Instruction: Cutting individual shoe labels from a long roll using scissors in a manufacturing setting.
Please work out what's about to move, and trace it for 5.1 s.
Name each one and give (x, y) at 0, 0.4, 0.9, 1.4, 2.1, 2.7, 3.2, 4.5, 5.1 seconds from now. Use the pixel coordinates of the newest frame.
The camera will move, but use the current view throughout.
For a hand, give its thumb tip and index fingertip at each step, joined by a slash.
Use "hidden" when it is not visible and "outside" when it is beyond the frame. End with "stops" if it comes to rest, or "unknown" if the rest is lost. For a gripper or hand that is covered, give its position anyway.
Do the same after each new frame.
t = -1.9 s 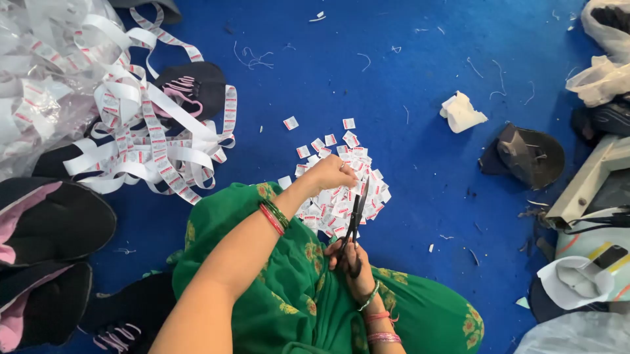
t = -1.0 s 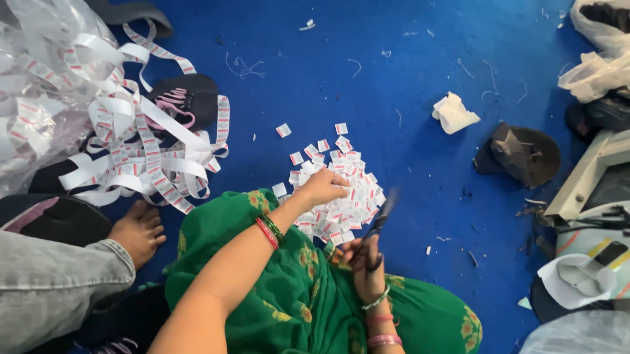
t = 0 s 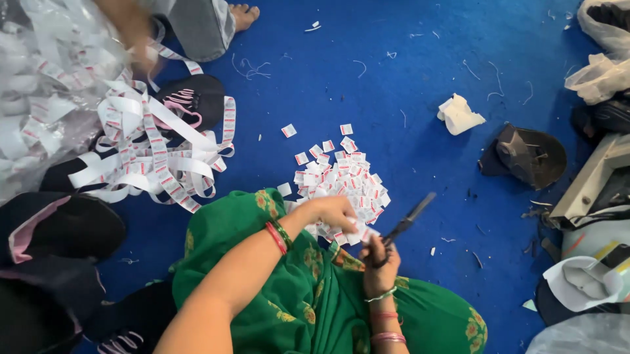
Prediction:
black scissors: (396, 232) (356, 230) (351, 226) (397, 234) (353, 224) (388, 228) (350, 225) (355, 228) (357, 230)
long white printed label strip: (177, 192) (179, 192) (175, 192) (176, 192) (177, 194) (207, 195) (214, 180) (218, 180) (222, 178)
left hand: (354, 231)/(354, 230) (348, 183)/(347, 183) (348, 189)/(350, 186) (349, 209)/(346, 208) (354, 190)/(353, 187) (348, 196)/(347, 195) (348, 193)/(348, 191) (351, 197)/(352, 193) (351, 182)/(351, 179)
right hand: (377, 236)/(374, 239) (358, 246)/(335, 257) (342, 247)/(335, 257) (388, 236)/(373, 242) (343, 246)/(334, 259) (383, 239)/(361, 246) (344, 247)/(332, 259) (345, 249)/(339, 257) (363, 244)/(335, 253)

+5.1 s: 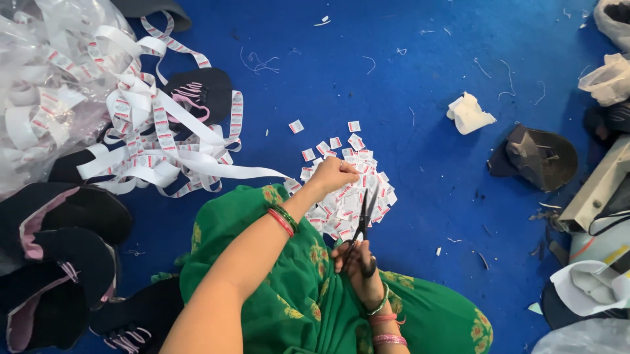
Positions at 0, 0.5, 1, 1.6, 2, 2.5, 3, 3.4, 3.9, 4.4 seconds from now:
black scissors: (362, 226) (357, 220) (400, 231) (359, 224) (359, 221) (378, 224) (362, 226) (358, 221) (400, 231) (357, 222)
long white printed label strip: (228, 171) (226, 172) (204, 177) (240, 172) (243, 177) (246, 173) (247, 168) (245, 170) (247, 172) (249, 161)
left hand: (357, 178)/(358, 175) (356, 187)/(356, 185) (353, 204)/(351, 203) (356, 181)/(356, 185) (357, 182)/(359, 184) (359, 205)/(362, 203) (358, 179)/(358, 178) (360, 185)/(360, 186) (360, 230)/(351, 228) (359, 185)/(359, 182)
right hand: (368, 241)/(340, 249) (347, 244)/(340, 255) (386, 233)/(377, 237) (360, 241)/(339, 250) (354, 241)/(338, 250) (365, 237)/(349, 244) (367, 240)/(338, 248) (351, 241)/(336, 250) (380, 236)/(377, 239) (356, 240)/(335, 250)

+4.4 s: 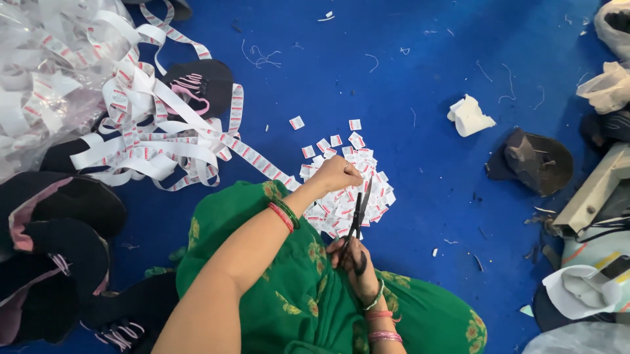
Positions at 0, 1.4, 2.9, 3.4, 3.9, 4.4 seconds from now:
black scissors: (357, 220) (358, 217) (358, 217) (400, 230) (359, 217) (389, 222)
left hand: (360, 183)/(360, 180) (360, 183)/(361, 180) (358, 182)/(359, 181) (360, 203)/(360, 203) (360, 183)/(361, 183) (361, 226)/(361, 224)
right hand: (356, 238)/(334, 247) (351, 237)/(338, 247) (347, 239)/(338, 250) (387, 233)/(374, 237) (356, 237)/(334, 248) (368, 234)/(363, 233)

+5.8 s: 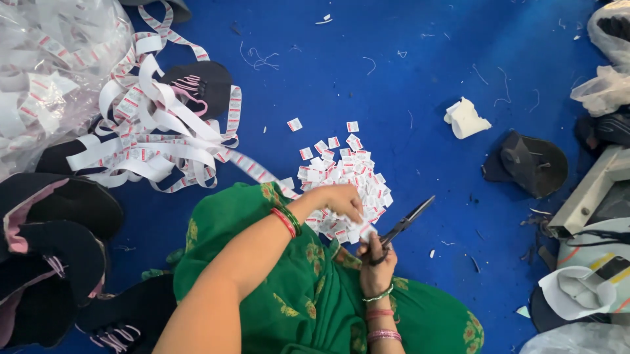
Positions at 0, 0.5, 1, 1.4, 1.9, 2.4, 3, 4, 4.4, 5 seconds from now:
black scissors: (396, 230) (353, 222) (375, 224) (370, 225) (354, 220) (390, 228) (354, 220) (356, 223) (354, 222) (377, 225)
left hand: (357, 223)/(357, 222) (355, 186)/(355, 183) (354, 228)/(356, 226) (352, 174)/(351, 173) (356, 190)/(356, 187) (359, 233)/(356, 232) (354, 189)/(355, 185) (351, 179)/(350, 177) (353, 190)/(353, 186) (353, 184)/(353, 183)
right hand: (376, 236)/(370, 237) (352, 240)/(329, 249) (358, 237)/(350, 245) (371, 239)/(340, 248) (348, 242)/(332, 251) (369, 238)/(363, 241) (352, 240)/(331, 250) (361, 239)/(335, 249) (344, 242)/(335, 255) (382, 238)/(353, 244)

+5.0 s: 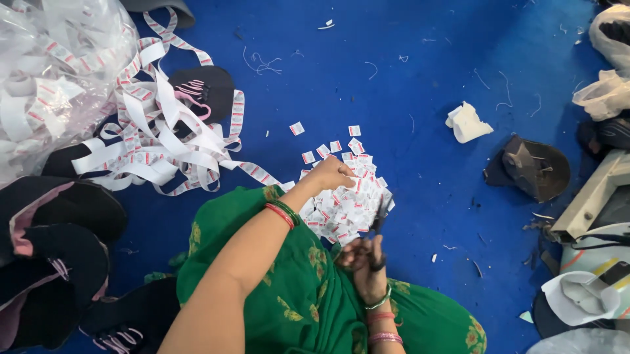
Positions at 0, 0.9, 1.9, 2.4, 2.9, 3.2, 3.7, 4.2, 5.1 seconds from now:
black scissors: (378, 226) (357, 222) (354, 221) (389, 228) (354, 221) (357, 223) (384, 227) (352, 218) (364, 223)
right hand: (382, 239)/(354, 244) (346, 242)/(339, 250) (344, 242)/(336, 255) (386, 239)/(364, 245) (350, 240)/(329, 253) (348, 241)/(338, 254) (381, 235)/(358, 243) (346, 239)/(331, 250) (369, 236)/(340, 244)

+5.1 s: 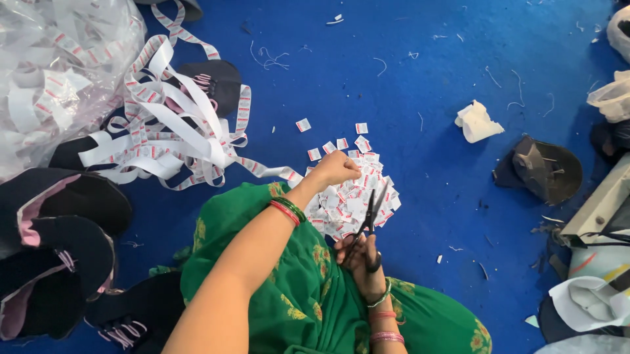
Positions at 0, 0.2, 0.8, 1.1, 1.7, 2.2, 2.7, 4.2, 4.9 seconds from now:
black scissors: (369, 221) (359, 220) (394, 230) (389, 223) (362, 218) (393, 222) (362, 218) (405, 229) (367, 220)
left hand: (359, 176)/(358, 173) (361, 181)/(361, 179) (361, 232)/(360, 233) (362, 180)/(364, 176) (361, 187)/(361, 184) (359, 182)/(361, 178) (362, 186)/(362, 183) (354, 228)/(352, 226) (367, 187)/(371, 184)
right hand: (374, 235)/(345, 242) (358, 237)/(338, 246) (375, 239)/(371, 241) (390, 234)/(360, 240) (351, 238)/(345, 248) (393, 233)/(363, 238) (352, 238)/(341, 253) (385, 234)/(380, 237) (364, 235)/(344, 245)

